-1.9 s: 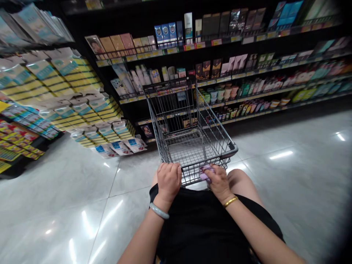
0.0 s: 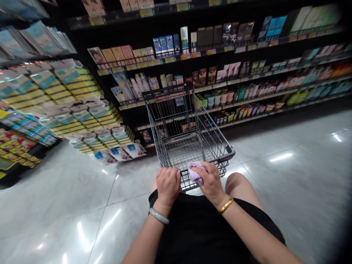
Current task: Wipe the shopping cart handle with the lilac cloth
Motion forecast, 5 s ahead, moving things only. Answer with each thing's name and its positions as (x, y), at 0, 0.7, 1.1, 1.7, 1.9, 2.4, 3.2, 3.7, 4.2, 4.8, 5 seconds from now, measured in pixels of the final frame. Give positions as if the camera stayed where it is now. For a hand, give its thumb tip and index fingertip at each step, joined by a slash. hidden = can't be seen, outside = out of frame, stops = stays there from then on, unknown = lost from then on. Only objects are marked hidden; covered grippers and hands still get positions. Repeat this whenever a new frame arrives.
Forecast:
lilac cloth: (196, 172) (189, 165) (201, 149) (182, 168) (189, 161) (197, 158) (199, 162) (206, 158) (205, 158) (204, 162) (196, 168)
right hand: (198, 173)/(193, 167) (189, 163)/(189, 159) (200, 151)/(200, 145) (179, 175)/(182, 165) (185, 163)/(189, 162) (193, 162)/(193, 159) (195, 168)/(194, 160) (205, 164)/(200, 158) (206, 164)/(200, 158) (207, 166)/(200, 160) (200, 170)/(194, 166)

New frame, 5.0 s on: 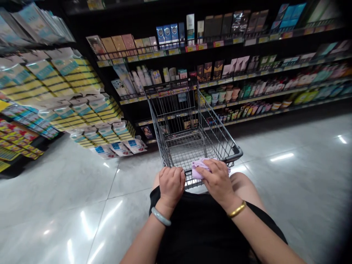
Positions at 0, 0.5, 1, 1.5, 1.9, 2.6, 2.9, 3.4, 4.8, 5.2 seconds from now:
lilac cloth: (199, 169) (213, 163) (221, 157) (231, 152) (230, 148) (225, 161) (219, 161) (211, 160) (217, 164) (224, 164)
left hand: (183, 172)/(183, 173) (182, 172)/(183, 173) (203, 162)/(200, 167) (213, 160)/(207, 165) (216, 161)/(207, 166) (214, 160)/(207, 166) (209, 161)/(204, 167) (185, 169)/(185, 172) (197, 176)/(197, 176) (208, 176)/(206, 177)
right hand: (203, 171)/(198, 167) (215, 168)/(208, 162) (220, 165)/(214, 157) (231, 159)/(227, 152) (231, 155)/(227, 148) (227, 166)/(222, 160) (224, 164)/(218, 157) (214, 167)/(207, 161) (214, 170)/(210, 163) (221, 170)/(219, 163)

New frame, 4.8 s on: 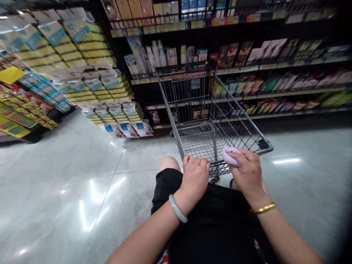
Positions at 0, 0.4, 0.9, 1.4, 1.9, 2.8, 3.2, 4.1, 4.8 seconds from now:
lilac cloth: (232, 156) (241, 157) (235, 171) (256, 169) (275, 158) (276, 155) (263, 155) (234, 170) (231, 167)
metal shopping cart: (205, 122) (206, 122) (213, 121) (225, 118) (232, 116) (228, 116) (232, 120) (224, 122) (225, 123)
left hand: (209, 165)/(209, 165) (222, 167)/(218, 167) (235, 163)/(223, 165) (255, 161)/(247, 157) (272, 152)/(275, 142) (270, 150)/(266, 148) (254, 158)/(245, 157) (235, 162)/(225, 163) (222, 162)/(216, 168)
right hand: (228, 161)/(225, 154) (236, 162)/(235, 155) (232, 173)/(233, 168) (251, 169)/(253, 165) (268, 161)/(272, 157) (270, 159)/(275, 156) (259, 161)/(265, 157) (232, 175)/(235, 169) (232, 172)/(232, 167)

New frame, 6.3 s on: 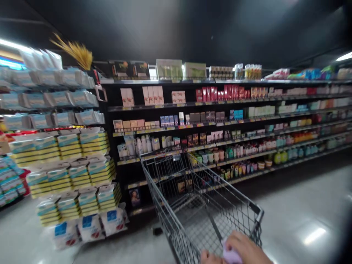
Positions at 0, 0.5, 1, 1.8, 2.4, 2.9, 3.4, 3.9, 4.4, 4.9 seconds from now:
lilac cloth: (231, 253) (238, 263) outside outside (270, 251) (251, 236) (222, 220) (222, 217) (237, 213) (232, 233)
metal shopping cart: (197, 209) (199, 206) (200, 203) (193, 201) (193, 201) (186, 201) (181, 198) (174, 198) (170, 197) (170, 195)

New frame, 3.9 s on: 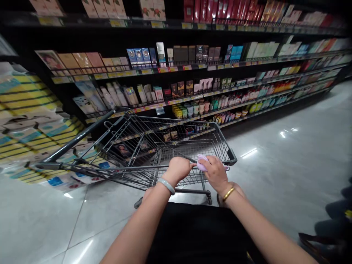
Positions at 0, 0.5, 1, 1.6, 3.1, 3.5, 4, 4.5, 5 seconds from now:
lilac cloth: (202, 162) (215, 157) (208, 170) (210, 171) (198, 160) (188, 166) (180, 172) (174, 165) (176, 160)
left hand: (197, 164)/(186, 167) (190, 157)/(183, 169) (194, 156)/(183, 166) (194, 157)/(185, 164) (183, 158)/(176, 163) (172, 157)/(168, 165) (172, 158)/(168, 165) stops
right hand: (206, 165)/(200, 159) (214, 161)/(210, 154) (211, 172)/(204, 167) (214, 170)/(208, 162) (204, 166)/(195, 160) (193, 168)/(185, 165) (182, 171)/(176, 170) (179, 167)/(171, 166) (181, 164)/(173, 162)

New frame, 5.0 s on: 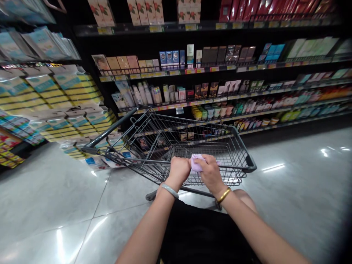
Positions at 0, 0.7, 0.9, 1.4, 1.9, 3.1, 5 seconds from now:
lilac cloth: (197, 162) (197, 166) (202, 164) (194, 160) (203, 156) (202, 166) hidden
left hand: (191, 162)/(188, 166) (182, 159)/(179, 164) (170, 159)/(168, 163) (174, 157)/(171, 162) (187, 157)/(183, 160) (193, 160)/(184, 166) (209, 162)/(202, 165)
right hand: (201, 167)/(194, 163) (203, 168)/(195, 165) (207, 168)/(199, 163) (198, 161)/(191, 158) (207, 158)/(200, 154) (204, 171)/(200, 163) unknown

